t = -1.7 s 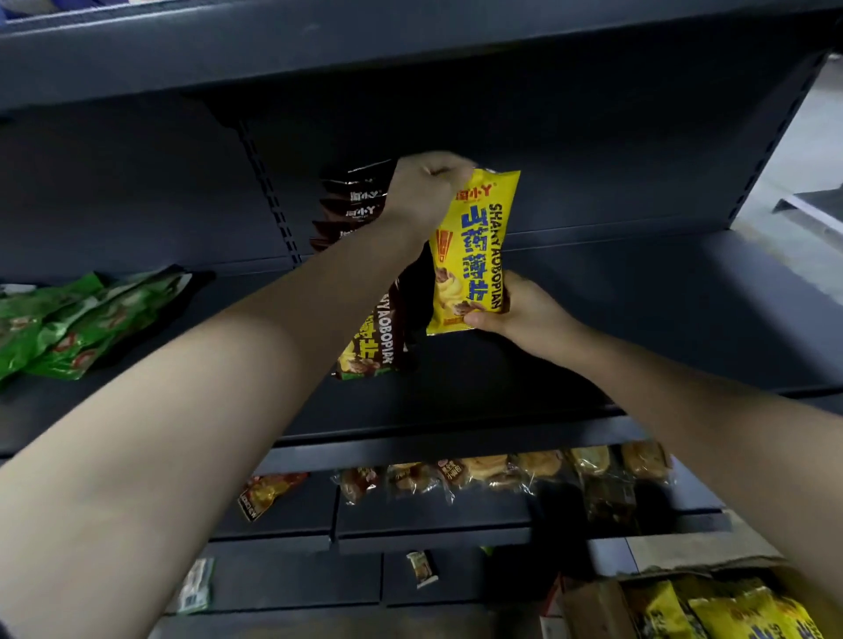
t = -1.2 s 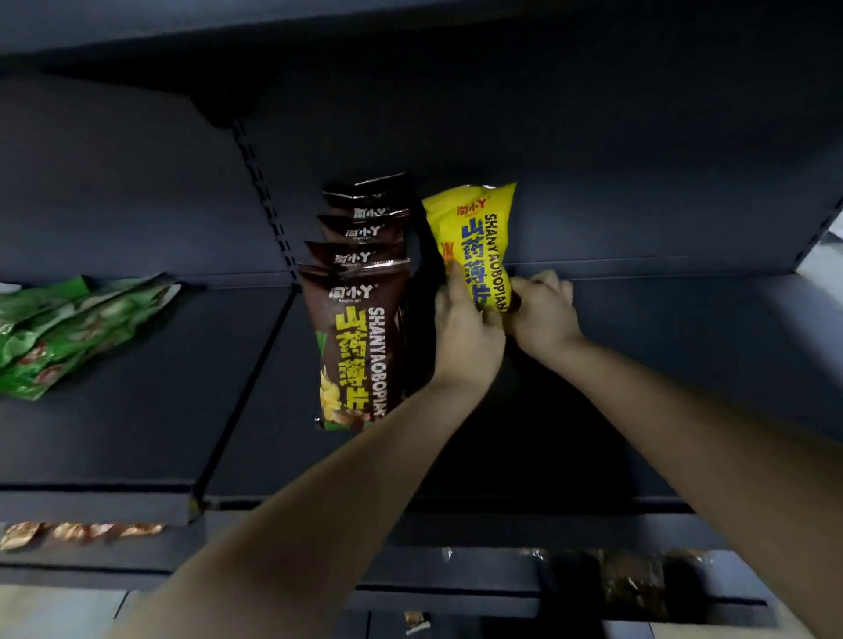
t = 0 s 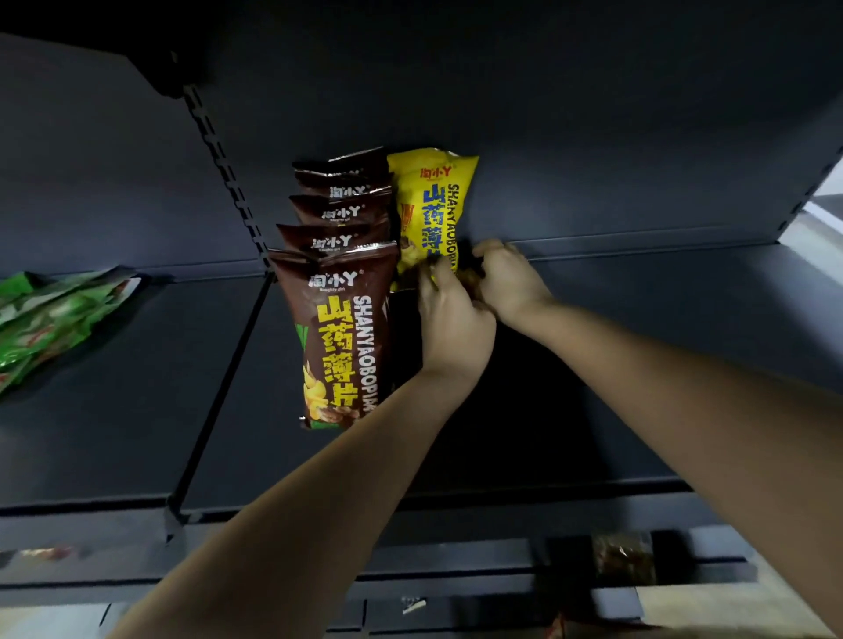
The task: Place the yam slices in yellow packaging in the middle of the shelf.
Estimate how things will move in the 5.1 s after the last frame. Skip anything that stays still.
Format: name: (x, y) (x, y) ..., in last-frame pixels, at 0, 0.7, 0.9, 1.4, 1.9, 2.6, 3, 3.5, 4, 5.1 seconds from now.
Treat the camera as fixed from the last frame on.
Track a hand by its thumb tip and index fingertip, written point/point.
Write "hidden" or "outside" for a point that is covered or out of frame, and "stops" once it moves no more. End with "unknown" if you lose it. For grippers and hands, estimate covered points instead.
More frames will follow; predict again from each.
yellow yam slice bag: hidden outside outside outside outside outside outside outside outside (717, 520)
left hand: (463, 307)/(443, 261) (593, 355)/(631, 339) (730, 481)/(778, 486) outside outside outside outside (782, 618)/outside outside/(832, 614) outside/(570, 427)
right hand: (468, 272)/(477, 254) (651, 331)/(644, 341) (787, 438)/(753, 440) outside outside outside outside outside outside (780, 423)/(708, 411)

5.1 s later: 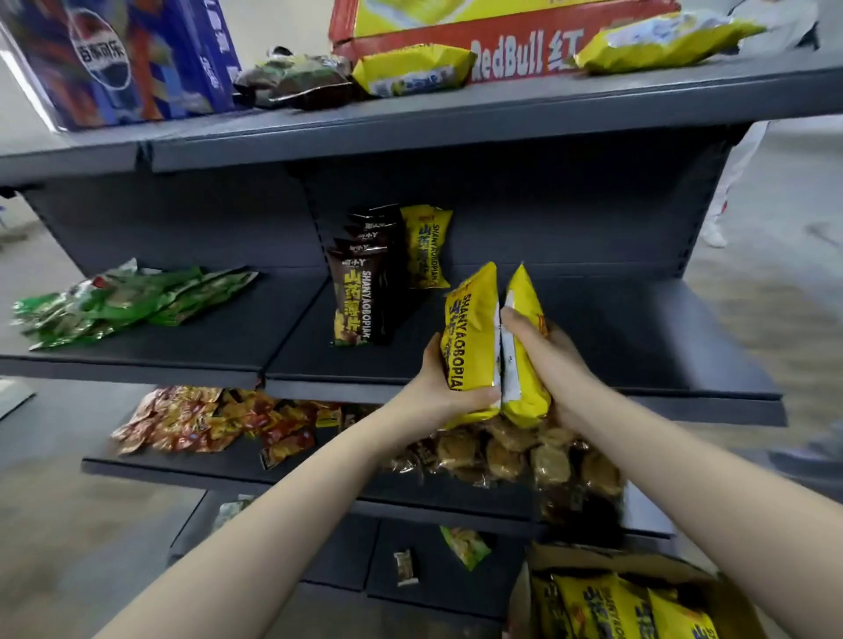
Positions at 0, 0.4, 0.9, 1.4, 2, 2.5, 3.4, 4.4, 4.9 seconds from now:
yellow yam slice bag: (470, 343) (434, 287) (427, 262) (431, 261) (423, 258) (425, 225) stops
yellow yam slice bag: (523, 345) (488, 287) (472, 271) (481, 277) (473, 277) (440, 276) (431, 274) (427, 269) (421, 286)
left hand: (506, 398)/(445, 329) (451, 325)/(407, 273) (442, 288)/(403, 261) (442, 282)/(402, 261) (439, 290)/(421, 271) (420, 310)/(403, 267) (443, 306)/(399, 270) (438, 312)/(406, 278) (500, 350)/(517, 316)
right hand: (499, 307)/(499, 318) (461, 258)/(487, 257) (449, 244)/(479, 245) (464, 248)/(485, 251) (455, 257)/(483, 245) (417, 261)/(425, 254) (409, 255)/(434, 254) (430, 287)/(450, 285) (517, 325)/(515, 325)

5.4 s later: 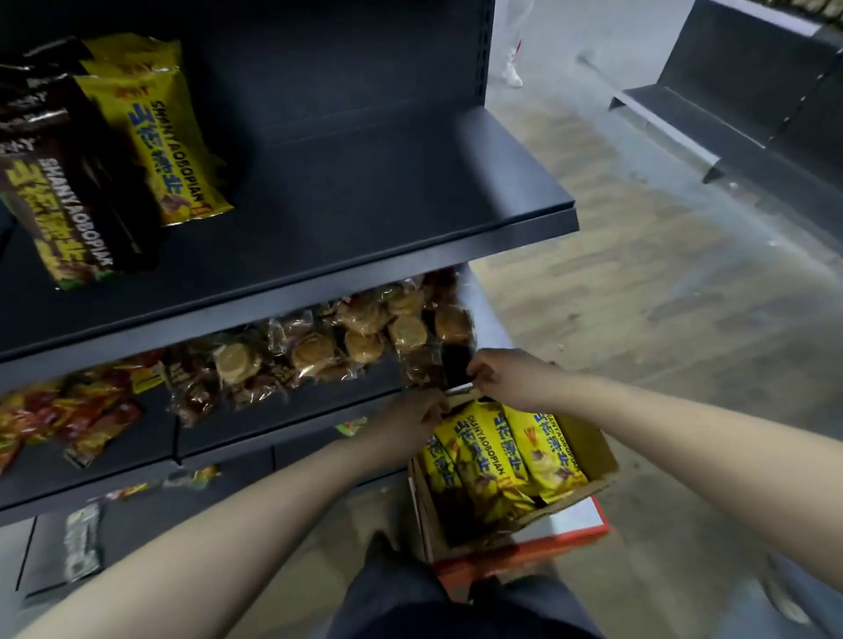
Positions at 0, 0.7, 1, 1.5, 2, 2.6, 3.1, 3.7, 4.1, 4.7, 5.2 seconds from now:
yellow yam slice bag: (490, 455) (484, 448) (482, 452) (489, 450) (500, 436) (509, 377) (510, 297) (277, 190) (148, 147) (125, 151) (134, 154)
yellow yam slice bag: (547, 451) (535, 440) (530, 444) (539, 446) (544, 433) (552, 380) (575, 282) (338, 184) (219, 151) (209, 138) (194, 143)
left hand: (438, 411)/(451, 405) (489, 430)/(466, 443) (503, 430)/(475, 442) (483, 455)/(467, 454) (501, 441)/(504, 431) (527, 326)/(525, 346) (537, 264)/(534, 271) (273, 116)/(333, 173) (149, 107)/(170, 132) (198, 184)/(102, 150) (191, 196)/(106, 157)
right hand: (475, 379)/(469, 382) (525, 442)/(552, 418) (510, 445)/(552, 416) (528, 448)/(547, 435) (531, 410)/(521, 425) (522, 357)/(509, 355) (543, 260)/(527, 256) (281, 179)/(315, 165) (186, 133)/(202, 144) (184, 129)/(226, 126) (162, 127)/(223, 114)

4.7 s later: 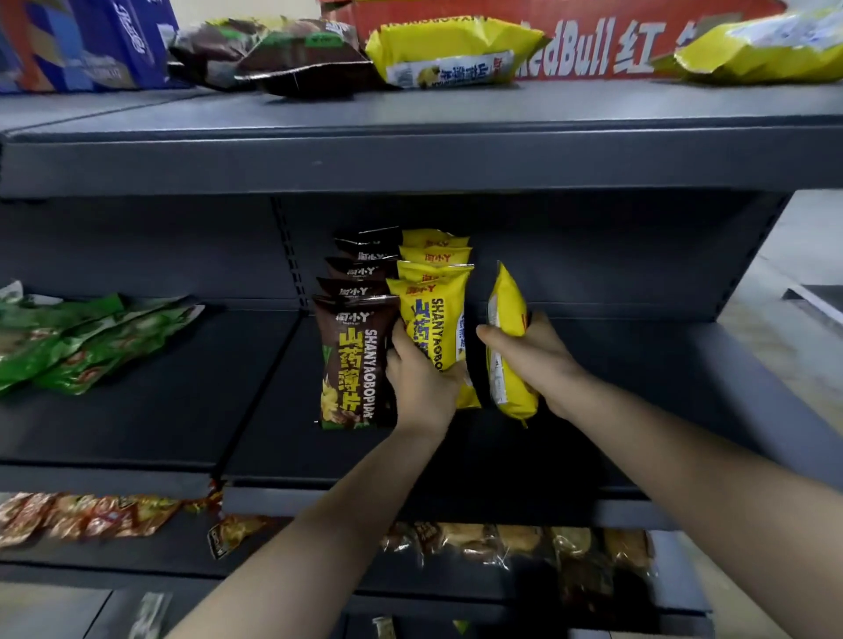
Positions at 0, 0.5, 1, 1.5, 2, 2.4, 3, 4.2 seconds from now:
yellow yam slice bag: (435, 340) (435, 339) (428, 335) (428, 335) (433, 293) stops
yellow yam slice bag: (508, 345) (489, 342) (480, 335) (481, 335) (480, 354) (447, 371) (434, 368) (425, 366)
brown yam slice bag: (354, 364) (354, 364) (354, 364) (354, 364) (354, 364) (354, 364) (354, 364) (336, 355)
left hand: (464, 365)/(398, 320) (445, 367)/(396, 324) (449, 378)/(399, 325) (464, 393)/(394, 327) (474, 320)/(464, 298) (437, 315)/(444, 290) (434, 286)/(447, 273) (365, 378)/(319, 335)
right hand: (477, 324)/(500, 319) (453, 314)/(497, 306) (447, 305)/(491, 295) (451, 297)/(496, 302) (451, 325)/(495, 312) (420, 388)/(455, 364) (393, 407)/(468, 333) (388, 408)/(457, 338)

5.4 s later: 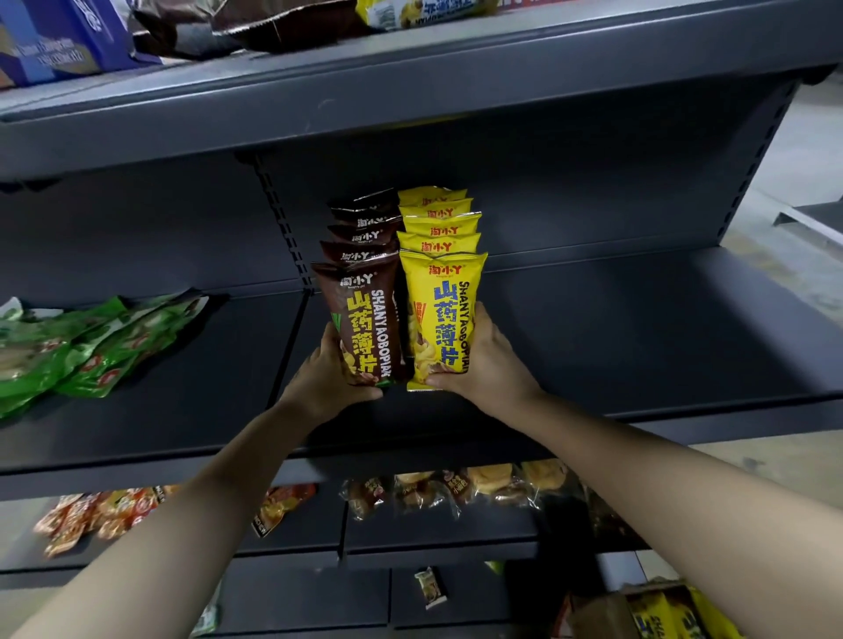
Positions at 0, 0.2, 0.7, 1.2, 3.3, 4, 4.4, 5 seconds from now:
yellow yam slice bag: hidden hidden outside outside outside outside outside (823, 357)
left hand: (382, 397)/(348, 324) (352, 396)/(336, 342) (428, 397)/(439, 374) (684, 578)/(692, 579) outside (792, 552)/(824, 594) outside outside/(785, 372)
right hand: (424, 379)/(469, 299) (458, 349)/(502, 298) (627, 369)/(611, 369) (794, 551)/(790, 563) outside/(792, 590) (813, 558)/(771, 547) outside/(842, 473) (800, 289)/(720, 313)

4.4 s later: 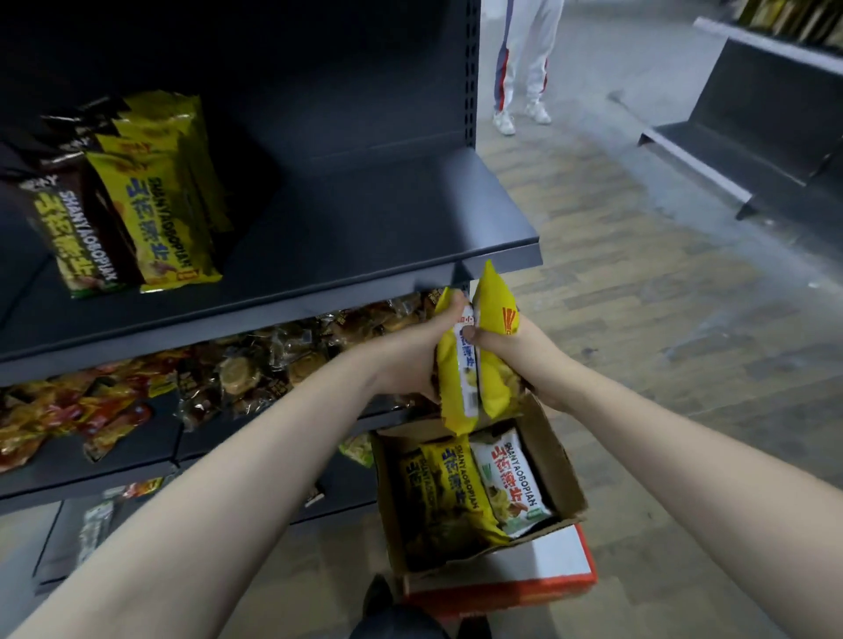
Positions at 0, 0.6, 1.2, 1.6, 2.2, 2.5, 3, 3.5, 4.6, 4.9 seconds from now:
yellow yam slice bag: (457, 362) (350, 206) (245, 144) (239, 134) (240, 132) (229, 93) stops
yellow yam slice bag: (497, 340) (404, 210) (298, 140) (278, 131) (283, 136) (276, 132) (231, 128) (223, 136) (223, 138) (213, 137)
left hand: (464, 294)/(492, 344) (377, 222)/(394, 229) (289, 171)/(230, 155) (276, 161)/(221, 155) (282, 162)/(221, 167) (263, 167)/(258, 162) (268, 174)/(227, 150) (276, 183)/(217, 168) (271, 186)/(215, 169) (275, 202)/(220, 168)
right hand: (460, 333)/(457, 307) (401, 160)/(375, 191) (287, 126)/(306, 142) (287, 121)/(297, 136) (299, 135)/(304, 144) (287, 135)/(307, 133) (227, 152)/(262, 126) (224, 156)/(257, 135) (245, 172)/(275, 162) (292, 179)/(301, 195)

